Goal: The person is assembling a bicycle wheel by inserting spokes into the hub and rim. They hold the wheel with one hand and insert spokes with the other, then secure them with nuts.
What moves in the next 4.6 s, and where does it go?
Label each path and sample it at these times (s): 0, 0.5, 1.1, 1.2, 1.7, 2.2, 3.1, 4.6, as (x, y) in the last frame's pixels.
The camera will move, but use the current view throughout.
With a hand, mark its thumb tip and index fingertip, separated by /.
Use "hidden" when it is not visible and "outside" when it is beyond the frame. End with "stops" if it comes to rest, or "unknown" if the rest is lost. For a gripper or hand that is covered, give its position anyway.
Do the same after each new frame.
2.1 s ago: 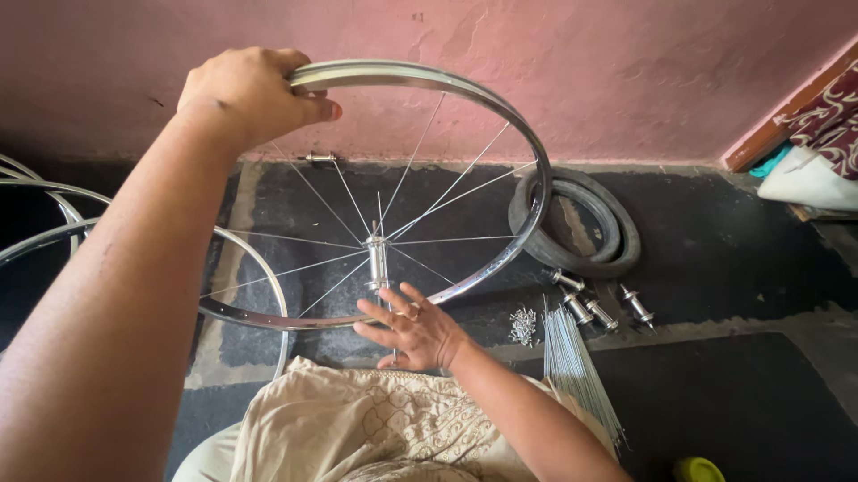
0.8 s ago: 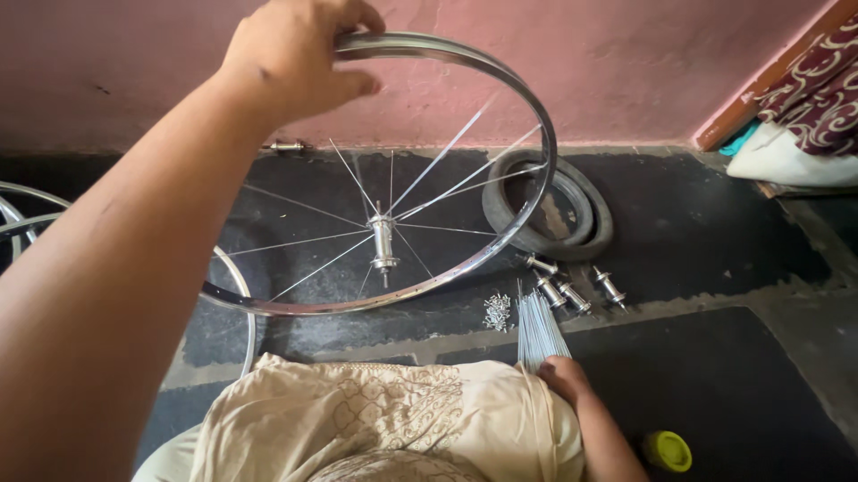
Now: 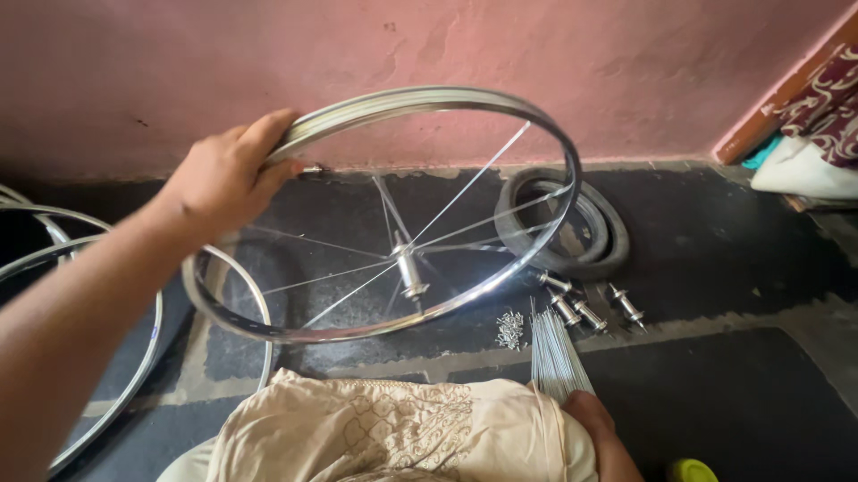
chrome bicycle wheel with hub: (405, 260) (374, 275) (368, 272) stops
thin metal spoke: hidden (603, 354) (409, 344) (409, 351) (494, 360) (411, 319) (405, 343) (368, 290)
left hand: (298, 165)/(288, 113) (326, 138)/(321, 84) (297, 137)/(283, 101) (295, 137)/(281, 100) (298, 138)/(283, 100) (298, 136)/(282, 97) (301, 135)/(282, 95) (307, 139)/(291, 100)
right hand: (550, 403)/(561, 406) (599, 391)/(587, 388) (425, 395)/(416, 379) (421, 396)/(412, 378) (438, 371)/(437, 371) (399, 340)/(399, 315) (391, 317)/(376, 288) (341, 371)/(344, 377)

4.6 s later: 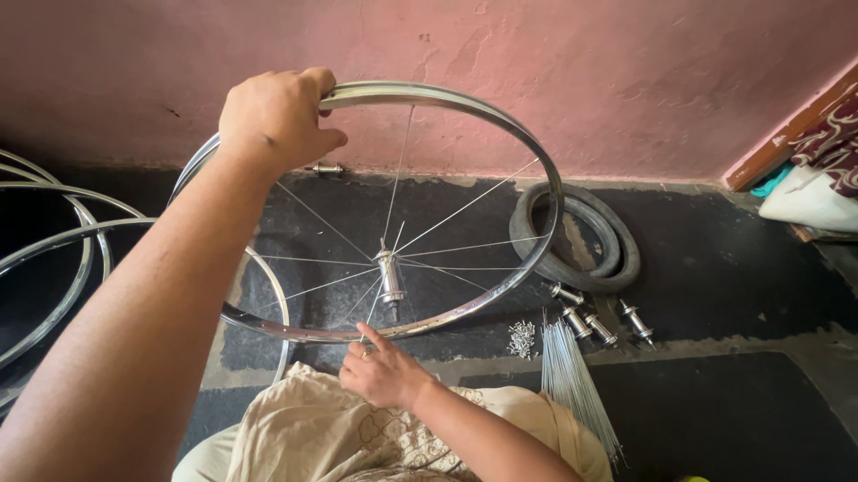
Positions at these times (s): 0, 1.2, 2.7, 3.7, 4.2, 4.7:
thin metal spoke: hidden hidden (443, 376) (403, 351) stops
left hand: (337, 139)/(325, 100) (347, 131)/(327, 97) (361, 135)/(351, 101) (362, 141)/(353, 107) stops
right hand: (349, 369)/(351, 375) (570, 417)/(579, 418) (448, 448)/(445, 446) (404, 401)/(398, 395) stops

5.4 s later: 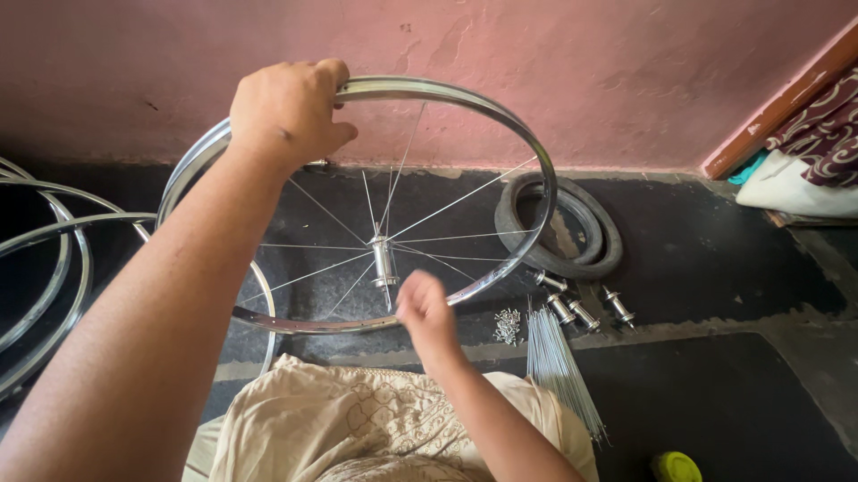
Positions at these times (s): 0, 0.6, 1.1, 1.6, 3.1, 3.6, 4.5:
chrome bicycle wheel with hub: (381, 250) (380, 242) (377, 240) (375, 241) (395, 242) stops
thin metal spoke: hidden hidden hidden (565, 341) (403, 332) (404, 331) (386, 228)
left hand: (348, 132)/(334, 101) (350, 119)/(333, 87) (348, 114)/(325, 82) (344, 123)/(321, 86) (438, 94)/(392, 92) stops
right hand: (398, 300)/(403, 278) (547, 398)/(560, 400) (547, 407)/(563, 410) (579, 392)/(585, 389) (412, 369)/(408, 358) (411, 367)/(407, 357) (397, 311)/(395, 289)

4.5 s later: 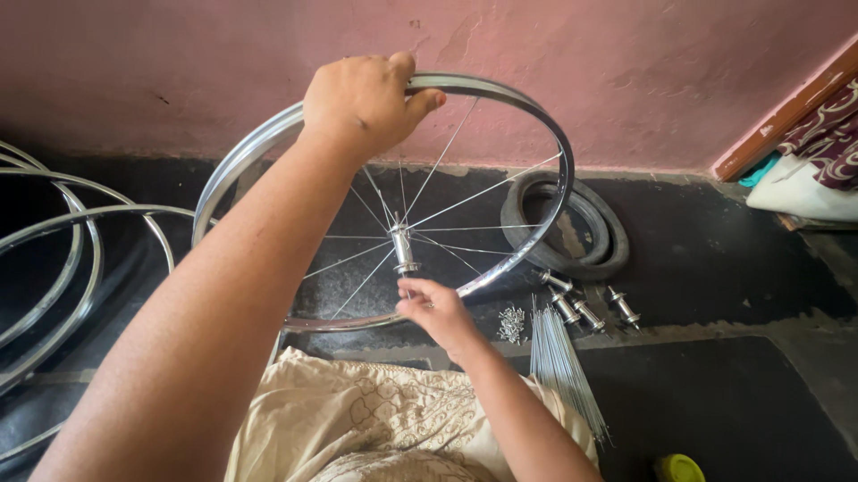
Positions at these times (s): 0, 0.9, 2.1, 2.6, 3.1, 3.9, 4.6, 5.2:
chrome bicycle wheel with hub: (399, 238) (414, 238) (385, 245) (388, 267) (386, 268) (397, 274) (399, 290) (396, 285)
thin metal spoke: hidden hidden hidden (534, 392) (407, 379) (565, 365) (463, 356) (459, 369)
left hand: (442, 97)/(397, 92) (476, 110)/(459, 67) (372, 117)/(379, 66) (358, 141)/(361, 78) (338, 145)/(338, 76) (375, 141)/(376, 78) (376, 137)/(367, 99) (361, 115)/(348, 78)
right hand: (401, 307)/(399, 286) (543, 374)/(552, 361) (559, 393)/(565, 397) (541, 421)/(532, 406) (427, 481)/(414, 451) (562, 402)/(529, 376) (457, 349)/(460, 343) (446, 350)/(446, 344)

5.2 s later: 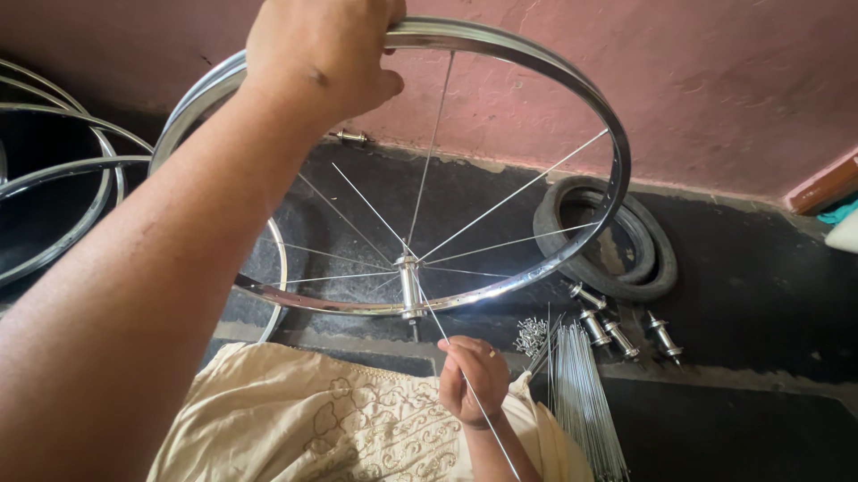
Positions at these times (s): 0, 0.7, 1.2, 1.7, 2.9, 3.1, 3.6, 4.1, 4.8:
chrome bicycle wheel with hub: (408, 272) (405, 271) (402, 267) (404, 269) (398, 232) (397, 220) (402, 269) (412, 276) (405, 273)
thin metal spoke: (464, 375) (455, 373) (410, 333) (434, 341) (385, 167) (378, 162) (363, 205) (378, 209) (366, 199)
left hand: (394, 83)/(384, 42) (384, 86)/(383, 39) (371, 84)/(364, 37) (375, 83)/(368, 38) (373, 86)/(357, 41) (371, 82)/(352, 42) (373, 89)/(360, 39) (394, 93)/(404, 60) (383, 99)/(369, 55)
right hand: (453, 352)/(454, 345) (444, 355)/(442, 346) (397, 346)/(393, 315) (463, 445)/(415, 304) (431, 335)/(433, 311) (430, 329)/(434, 308) (450, 319)/(452, 299) (536, 371)/(514, 359) (529, 384)/(533, 394)

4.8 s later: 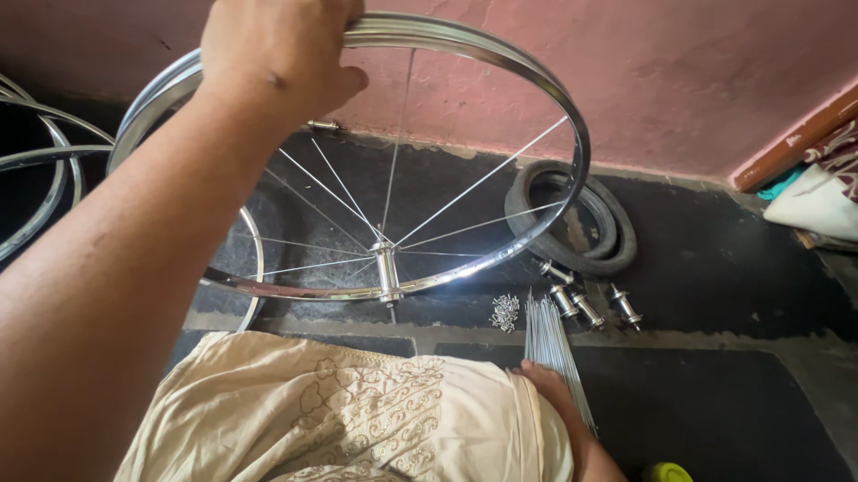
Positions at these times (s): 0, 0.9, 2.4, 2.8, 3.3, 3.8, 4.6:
chrome bicycle wheel with hub: (383, 257) (384, 258) (390, 247) (380, 236) (381, 236) (384, 241) (376, 236)
thin metal spoke: hidden hidden (482, 322) (426, 322) (422, 315) (428, 317) (415, 317)
left hand: (356, 84)/(340, 39) (363, 86)/(341, 47) (358, 59)/(360, 20) (328, 58)/(328, 17) (331, 54)/(328, 24) (342, 60)/(345, 20) (325, 62)/(320, 17)
right hand: (506, 361)/(510, 370) (530, 388)/(540, 382) (519, 396)/(517, 369) (445, 372)/(443, 343) (442, 362)/(438, 335) (450, 366)/(448, 339) (435, 363)/(435, 340)

